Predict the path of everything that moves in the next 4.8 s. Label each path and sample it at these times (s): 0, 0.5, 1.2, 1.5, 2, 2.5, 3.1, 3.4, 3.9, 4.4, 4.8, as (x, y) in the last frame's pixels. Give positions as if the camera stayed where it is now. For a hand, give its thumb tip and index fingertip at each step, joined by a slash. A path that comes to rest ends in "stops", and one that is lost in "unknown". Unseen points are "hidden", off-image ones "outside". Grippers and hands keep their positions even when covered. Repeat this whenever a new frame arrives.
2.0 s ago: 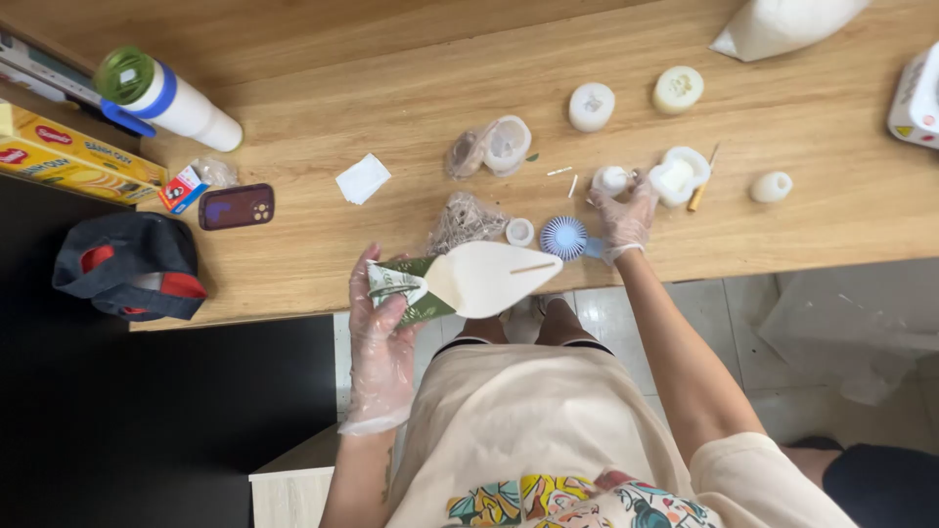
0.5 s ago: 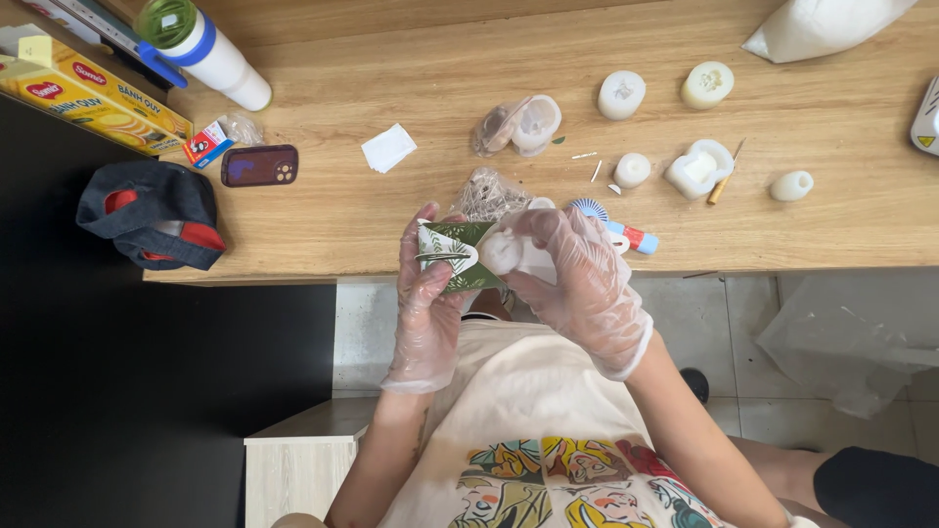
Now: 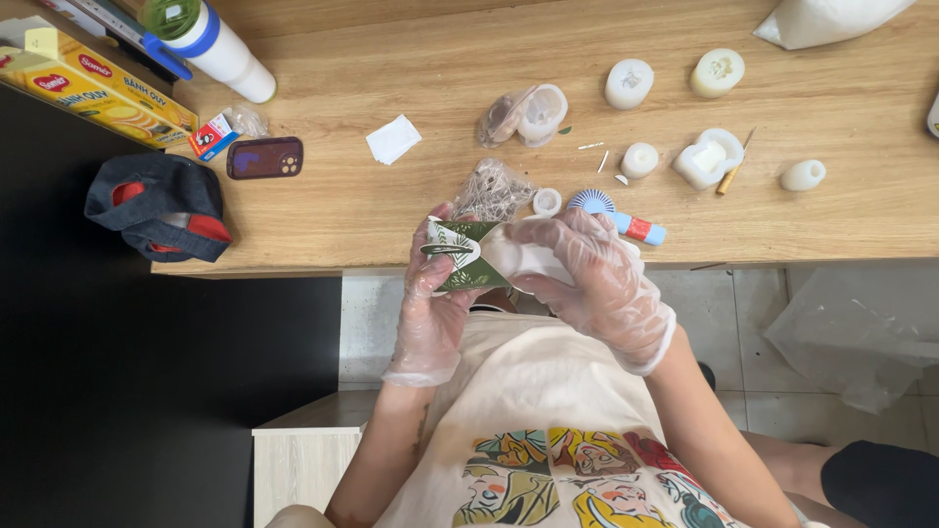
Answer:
green and white leaf-print gift box: (467, 255) (475, 259) (499, 259) (509, 266) (508, 249) (523, 253) (519, 261) (517, 263) (519, 266) (527, 262) (531, 245)
left hand: (443, 261)/(445, 206) (448, 267)/(451, 208) (489, 262)/(457, 206) (501, 261)/(478, 214) (484, 251)/(479, 240) (517, 258)/(516, 238) (512, 262)/(512, 247) (506, 267)/(503, 254) (509, 262)/(504, 249) (523, 261)/(516, 236) (530, 235)/(513, 240)
right hand: (520, 287)/(520, 237) (520, 282)/(513, 261) (547, 262)/(570, 186) (551, 254)/(556, 190) (574, 300)/(570, 181) (545, 278)/(542, 201) (542, 276)/(525, 210) (535, 280)/(521, 215) (537, 276)/(542, 247) (543, 258)/(546, 249) (540, 257)/(545, 251)

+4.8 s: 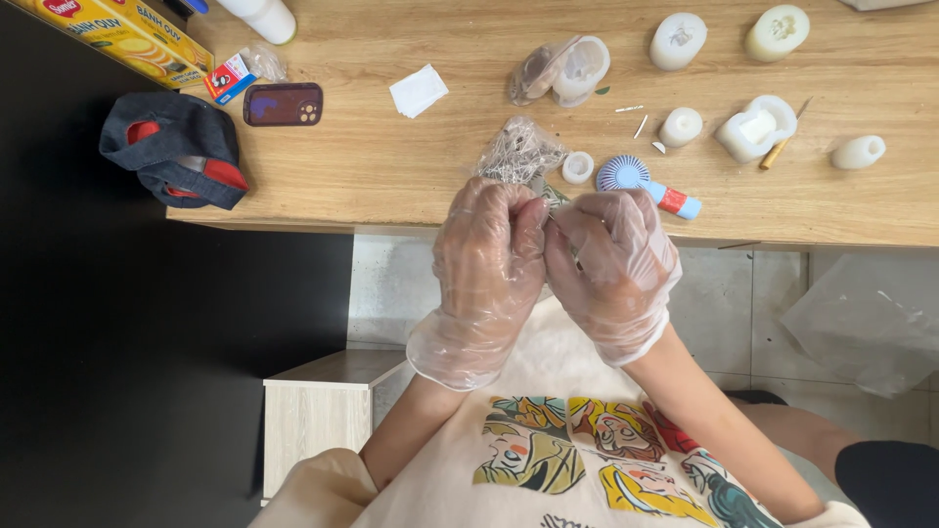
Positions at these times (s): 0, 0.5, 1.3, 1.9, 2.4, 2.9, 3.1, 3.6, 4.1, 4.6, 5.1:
green and white leaf-print gift box: (546, 213) (550, 229) (553, 227) (553, 168) (530, 158) (514, 179) (483, 166) (487, 146) (483, 144) (471, 145) (456, 145)
small white molded candle: hidden hidden hidden hidden hidden (513, 187) hidden hidden hidden (514, 168) (481, 163)
left hand: (546, 201)/(527, 205) (530, 202)/(521, 207) (538, 179)/(525, 187) (624, 229)/(607, 221) (466, 141)/(475, 130) (433, 156)/(526, 133) (407, 133)/(483, 109) (484, 164)/(467, 99) (480, 164)/(461, 95) (387, 137)/(445, 88) (367, 140)/(465, 86)
right hand: (555, 226)/(561, 219) (565, 236)/(568, 237) (550, 210)/(558, 202) (610, 143)/(546, 153) (590, 128)/(549, 121) (529, 153)/(532, 124) (577, 141)/(585, 124) (499, 196)/(500, 167) (511, 193)/(506, 162) (513, 192)/(527, 155) (508, 219)/(489, 169)

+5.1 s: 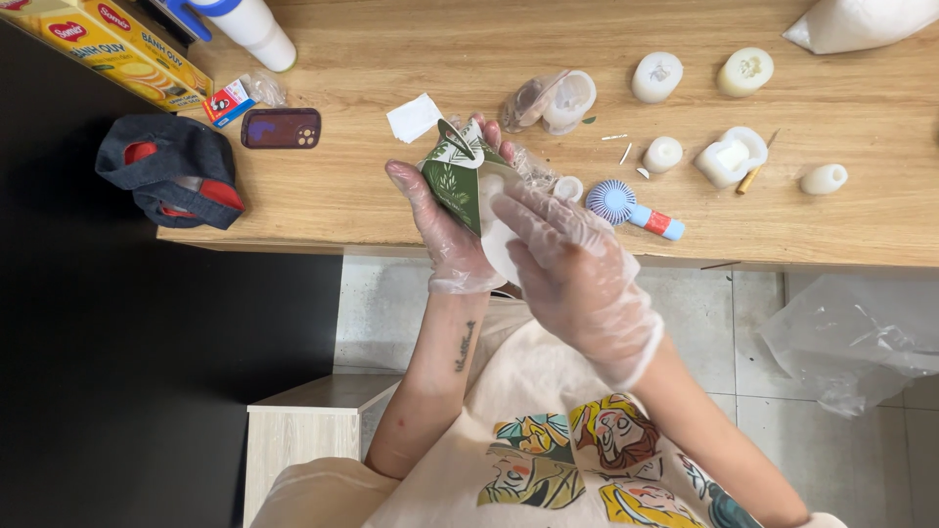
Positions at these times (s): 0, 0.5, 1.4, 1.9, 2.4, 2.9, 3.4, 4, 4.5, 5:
green and white leaf-print gift box: (467, 176) (474, 178) (557, 228) (546, 224) (552, 235) (564, 192) (562, 226) (565, 223) (574, 221) (574, 222)
left hand: (385, 170)/(476, 124) (396, 154)/(463, 121) (542, 225)/(546, 213) (531, 211)/(527, 199) (552, 224)/(548, 209) (576, 192)/(557, 191) (553, 174)/(538, 179) (556, 175)/(548, 166) (571, 192)/(561, 180) (586, 189)/(573, 146)
right hand: (518, 243)/(503, 196) (570, 278)/(549, 235) (603, 204)/(604, 204) (573, 223)/(580, 209) (568, 229)/(577, 219) (570, 223)/(582, 225) (570, 224)/(581, 231) (583, 211)/(596, 222) (578, 228)/(597, 240) (595, 208)/(614, 213)

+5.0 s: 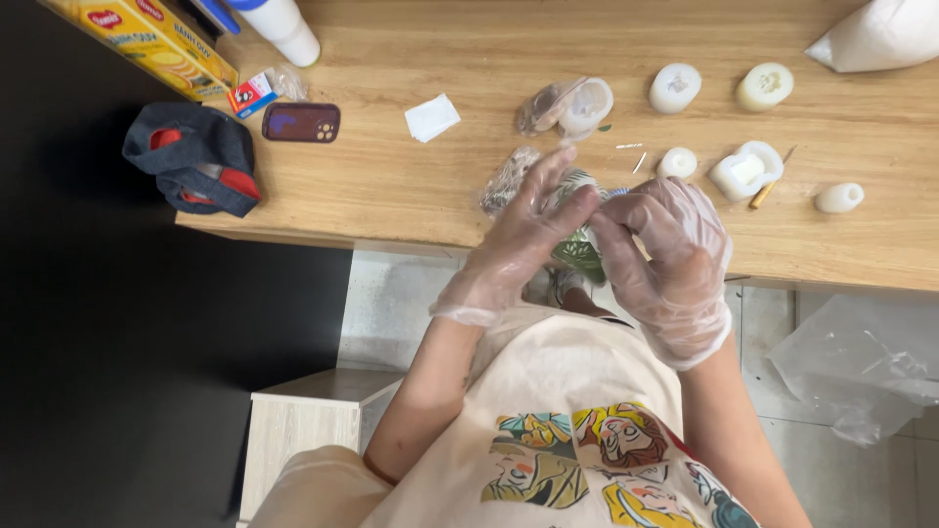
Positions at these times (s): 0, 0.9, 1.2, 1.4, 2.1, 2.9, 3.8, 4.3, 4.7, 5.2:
green and white leaf-print gift box: (578, 227) (582, 205) (584, 197) (583, 191) (395, 201) (393, 160) stops
short white wick piece: (629, 145) (629, 145) (629, 145) (629, 145) (629, 145) (629, 145) (629, 145) (596, 156) (568, 158) (520, 161)
short white wick piece: (640, 163) (640, 163) (640, 163) (640, 163) (640, 163) (640, 163) (640, 163) (590, 174) (556, 181) (517, 190)
small white wax chip: (644, 176) (644, 176) (644, 176) (644, 176) (644, 176) (644, 176) (644, 176) (599, 187) (568, 194) (531, 203)
left hand: (591, 194)/(579, 150) (521, 162)/(584, 168) (517, 159)/(581, 161) (539, 191)/(561, 165) (395, 196)/(388, 195) (398, 270)/(394, 268) (427, 262)/(425, 258) (444, 267)/(441, 260) (462, 175)/(499, 172) (510, 158)/(529, 163)
right hand: (599, 214)/(618, 220) (594, 227)/(596, 142) (583, 245)/(594, 138) (575, 243)/(599, 135) (623, 241)/(628, 194) (608, 148)/(603, 127) (610, 126)/(608, 113) (616, 164)/(615, 170) (568, 148)/(572, 149) (593, 133)/(588, 123)

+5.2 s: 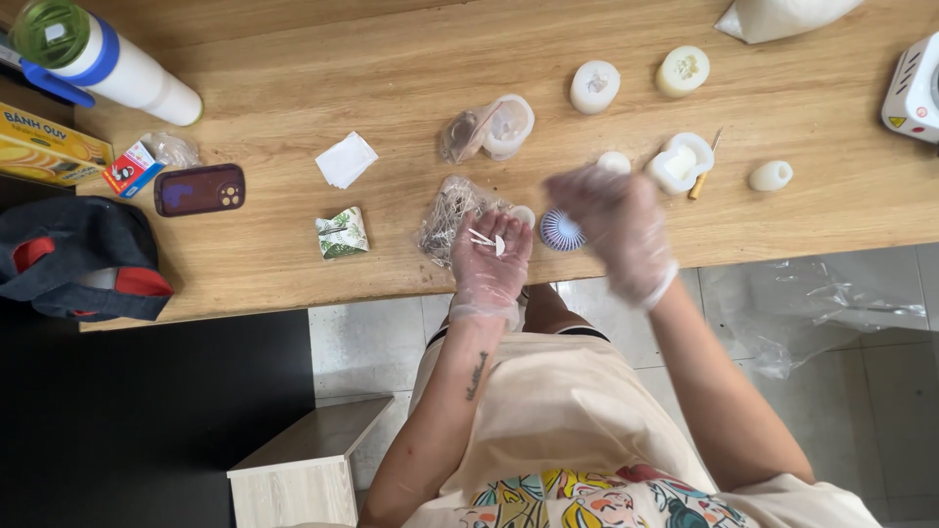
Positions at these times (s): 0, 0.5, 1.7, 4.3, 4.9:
short white wick piece: (483, 242) (467, 267) (498, 198) hidden hidden
short white wick piece: (481, 236) (466, 260) (476, 207) hidden hidden
small white wax chip: (499, 245) (483, 270) (490, 221) hidden hidden
left hand: (469, 213)/(490, 217) (457, 233)/(473, 243) (490, 177)/(507, 181) (772, 358)/(782, 364) (760, 378)/(761, 366)
right hand: (555, 197)/(548, 186) (586, 205)/(605, 208) (548, 197)/(556, 201) unknown

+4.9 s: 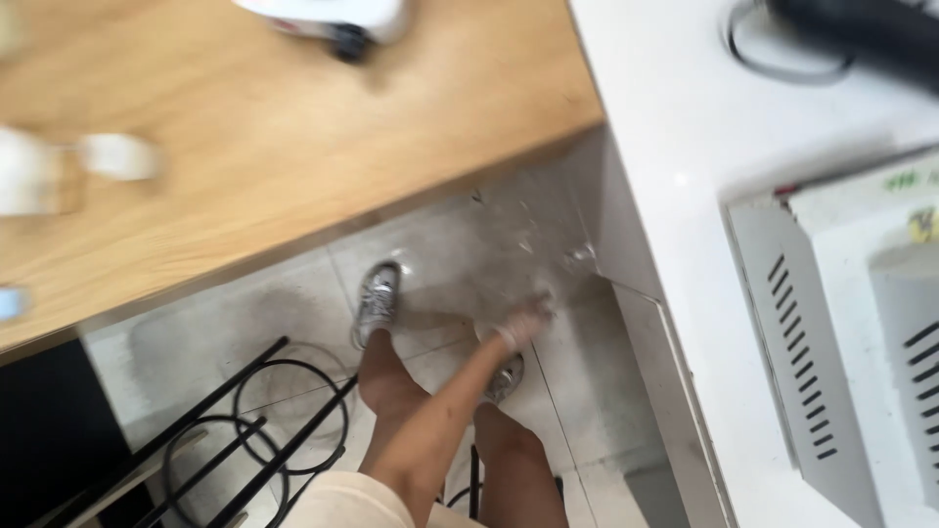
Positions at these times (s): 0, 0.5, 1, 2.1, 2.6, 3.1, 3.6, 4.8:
small round white silicone mold: (63, 193) (63, 193) (78, 196) outside outside outside outside outside
left hand: (545, 309)/(549, 293) (327, 325)/(341, 311) (21, 237)/outside outside outside outside outside outside

